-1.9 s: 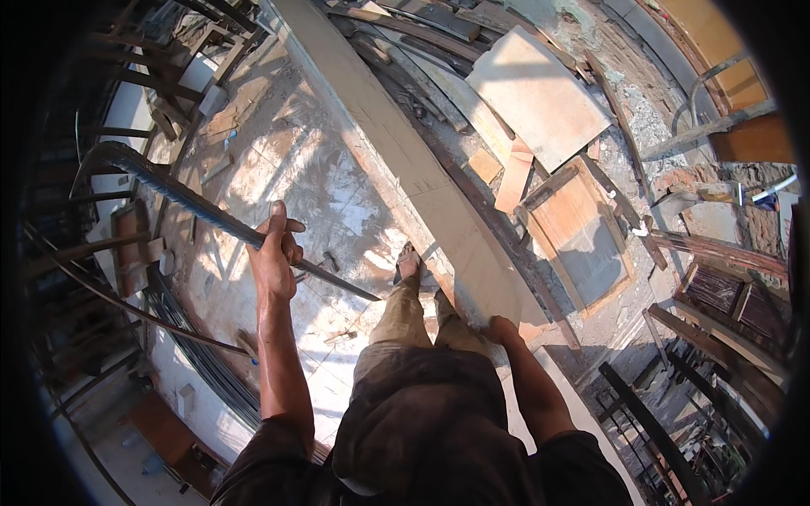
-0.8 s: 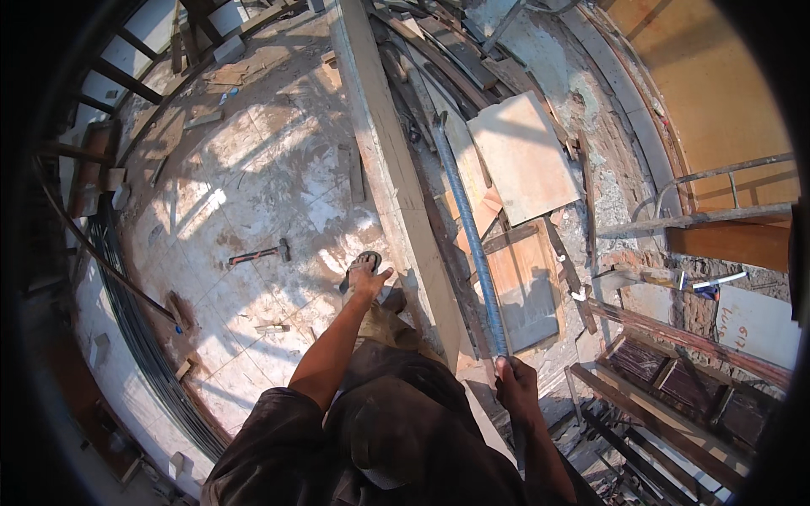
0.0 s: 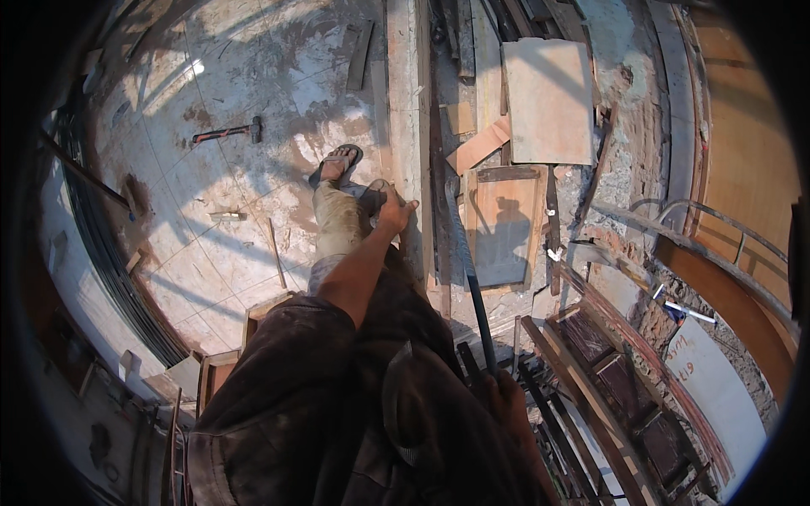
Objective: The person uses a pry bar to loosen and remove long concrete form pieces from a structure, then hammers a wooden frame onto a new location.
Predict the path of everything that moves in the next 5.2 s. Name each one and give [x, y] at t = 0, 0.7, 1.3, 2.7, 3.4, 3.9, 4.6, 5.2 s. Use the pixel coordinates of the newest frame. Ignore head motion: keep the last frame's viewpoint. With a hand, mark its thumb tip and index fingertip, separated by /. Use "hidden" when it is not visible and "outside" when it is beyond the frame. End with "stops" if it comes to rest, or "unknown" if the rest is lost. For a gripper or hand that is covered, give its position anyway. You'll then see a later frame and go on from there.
blue steel pry bar: [482, 323] [495, 303] [501, 305] [484, 306] [452, 303] [451, 296] [448, 281] [432, 272]
long plywood-faced wooden form panel: [409, 108] [417, 97] [416, 92] [417, 94] [414, 91] [422, 119] [418, 84] [421, 94]
left hand: [417, 203]/[391, 188] [428, 213]/[405, 190] [427, 214]/[406, 190] [424, 220]/[406, 192] [412, 124]/[391, 128] [446, 126]/[410, 108] [434, 135]/[403, 113] [421, 133]/[387, 114]
right hand: [490, 377]/[489, 381] [517, 366]/[520, 361] [514, 368]/[513, 374] [500, 356]/[503, 352] [463, 349]/[469, 355] [467, 341]/[475, 347] [482, 307]/[482, 313] [460, 292]/[462, 295]

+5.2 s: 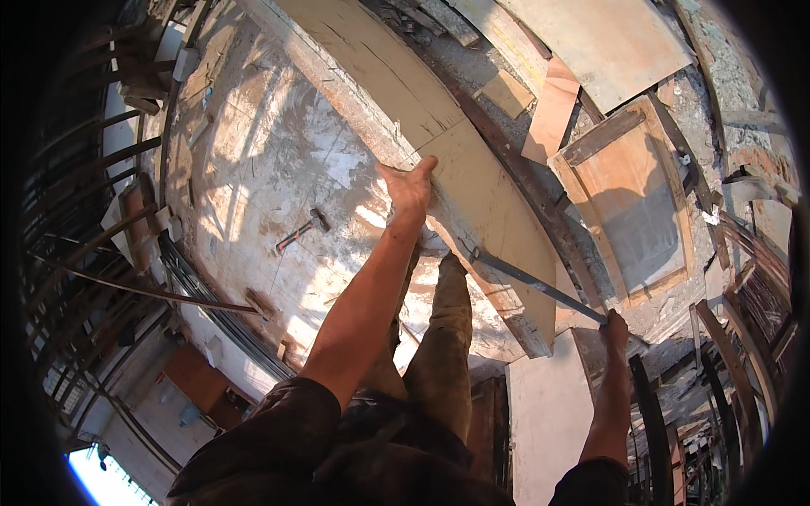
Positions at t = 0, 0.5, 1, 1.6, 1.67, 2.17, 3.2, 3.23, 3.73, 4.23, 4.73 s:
blue steel pry bar: [563, 299] [548, 288] [581, 252] [658, 262] [664, 268] [563, 89] outside [494, 2] [515, 205] [514, 174] [546, 234]
long plywood-faced wooden form panel: [405, 108] [358, 77] [334, 61] [353, 68] [357, 66] [361, 50] [367, 42] [366, 42] [358, 61] [354, 68] [355, 55]
left hand: [433, 157]/[387, 158] [425, 165]/[386, 164] [442, 153]/[392, 153] [468, 166]/[403, 151] [471, 166]/[405, 151] [482, 159]/[414, 144] [488, 159]/[425, 146] [488, 159]/[425, 146] [475, 165]/[407, 150] [469, 166]/[403, 148] [478, 164]/[408, 148]
right hand: [603, 316]/[606, 318] [586, 341]/[591, 344] [590, 348]/[597, 384] [693, 330]/[707, 331] [695, 338]/[710, 339] [708, 192]/[754, 190] unknown

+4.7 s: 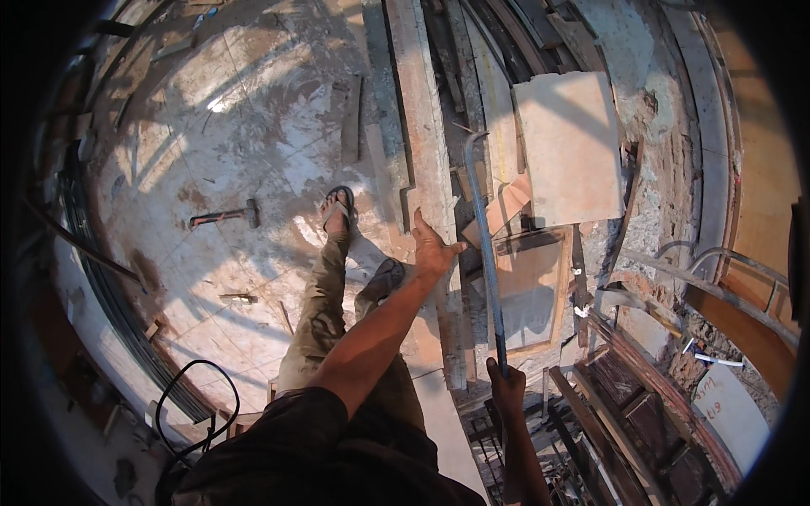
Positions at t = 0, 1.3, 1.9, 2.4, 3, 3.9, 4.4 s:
blue steel pry bar: [496, 310] [556, 324] [627, 265] [521, 298] [460, 274] [438, 248] [466, 314]
long plywood-faced wooden form panel: [421, 108] [439, 112] [448, 116] [432, 115] [418, 99] [414, 80] [411, 111]
left hand: [462, 246]/[416, 208] [472, 245]/[429, 208] [474, 244]/[434, 207] [451, 248]/[413, 208] [441, 244]/[399, 205] [423, 245]/[391, 204] [409, 241]/[381, 204]
right hand: [489, 359]/[496, 382] [576, 382]/[584, 391] [655, 308]/[672, 315] [537, 346]/[547, 357] [463, 328]/[478, 341] [452, 290]/[458, 294] [454, 356]/[460, 374]

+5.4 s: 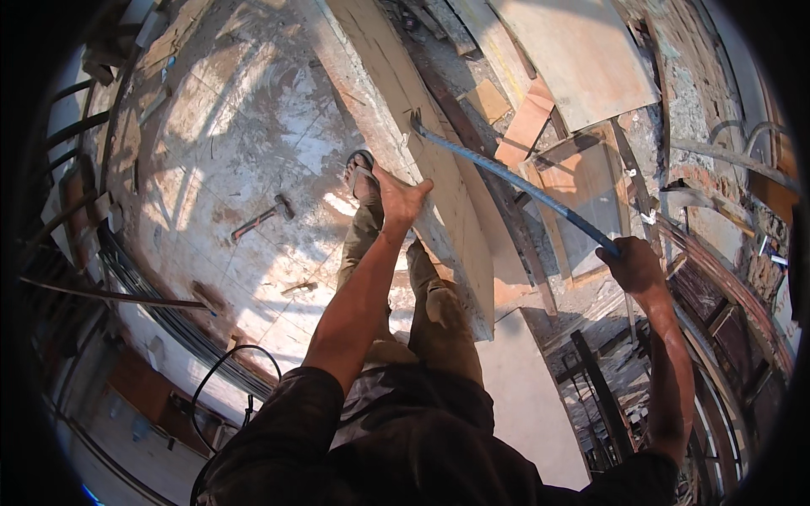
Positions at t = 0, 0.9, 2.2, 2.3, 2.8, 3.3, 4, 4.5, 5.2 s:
blue steel pry bar: [582, 223] [526, 239] [531, 296] [530, 297] [502, 176] outside [394, 10] outside hidden
long plywood-faced wooden form panel: [386, 89] [385, 82] [403, 98] [392, 94] [382, 28] outside outside outside outside
left hand: [429, 183]/[382, 159] [433, 181]/[390, 153] [420, 109]/[374, 97] [421, 112]/[372, 101] [441, 132]/[406, 115] [456, 136]/[441, 121] unknown
right hand: [600, 253]/[614, 262] [549, 283]/[560, 296] [516, 340]/[518, 364] [514, 338]/[515, 363] [476, 245]/[484, 274] [370, 2]/[399, 5] [350, 50]/[387, 54] outside/[310, 5] unknown

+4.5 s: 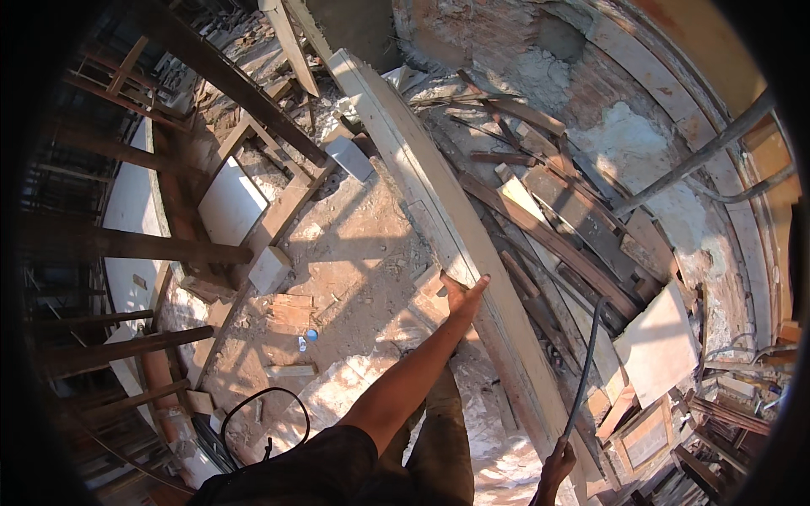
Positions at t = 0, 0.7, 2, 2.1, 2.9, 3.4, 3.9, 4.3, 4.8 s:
blue steel pry bar: [578, 398] [567, 197] [490, 236] [484, 236] [516, 290] [552, 301] hidden hidden hidden
long plywood-faced wooden form panel: [468, 253] [466, 231] [465, 232] [453, 220] [446, 249] [447, 278] [497, 331] [508, 337] [470, 275]
left hand: [490, 278]/[459, 265] [514, 280]/[481, 272] [512, 295]/[479, 276] [507, 291]/[476, 271] [447, 319]/[436, 291] [426, 297]/[411, 288] [430, 275]/[421, 278] [447, 253]/[439, 261] [377, 200]/[386, 222]
right hand: [563, 437]/[555, 448] [614, 220]/[619, 214] [515, 275]/[528, 276] [507, 273]/[521, 272] [504, 291]/[515, 312] [550, 304]/[557, 311] [457, 355]/[490, 333] [458, 334]/[482, 314] [452, 348]/[476, 325]

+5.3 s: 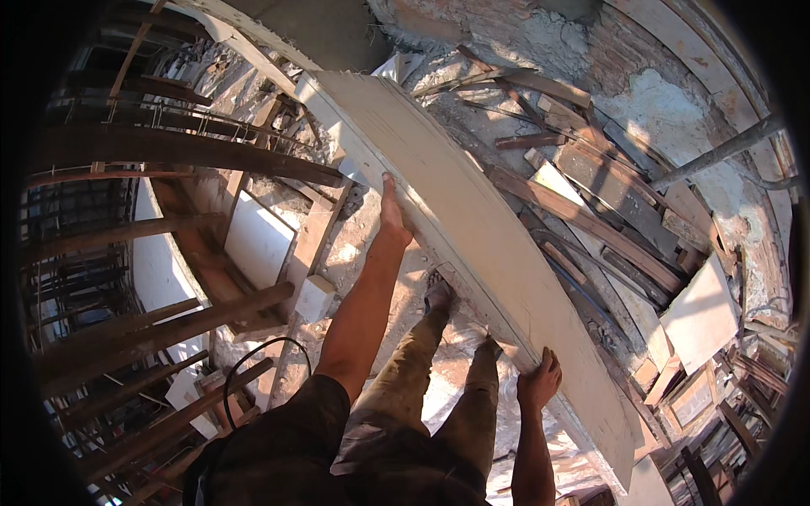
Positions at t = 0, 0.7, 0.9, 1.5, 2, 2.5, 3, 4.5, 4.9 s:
long plywood-faced wooden form panel: [494, 259] [455, 292] [417, 333] [337, 449] [343, 432] [393, 405] [444, 451] outside [402, 500]
left hand: [385, 174]/[408, 179] [496, 290]/[462, 267] [476, 329]/[452, 310] [78, 163]/[104, 139] [108, 131]/[123, 122] [240, 263]/[270, 262] [252, 282]/[284, 260] unknown
right hand: [530, 372]/[548, 350] [580, 431]/[621, 378] [525, 422]/[581, 364] [497, 460]/[546, 424] [499, 463]/[549, 428] [504, 503]/[559, 472] outside outside outside

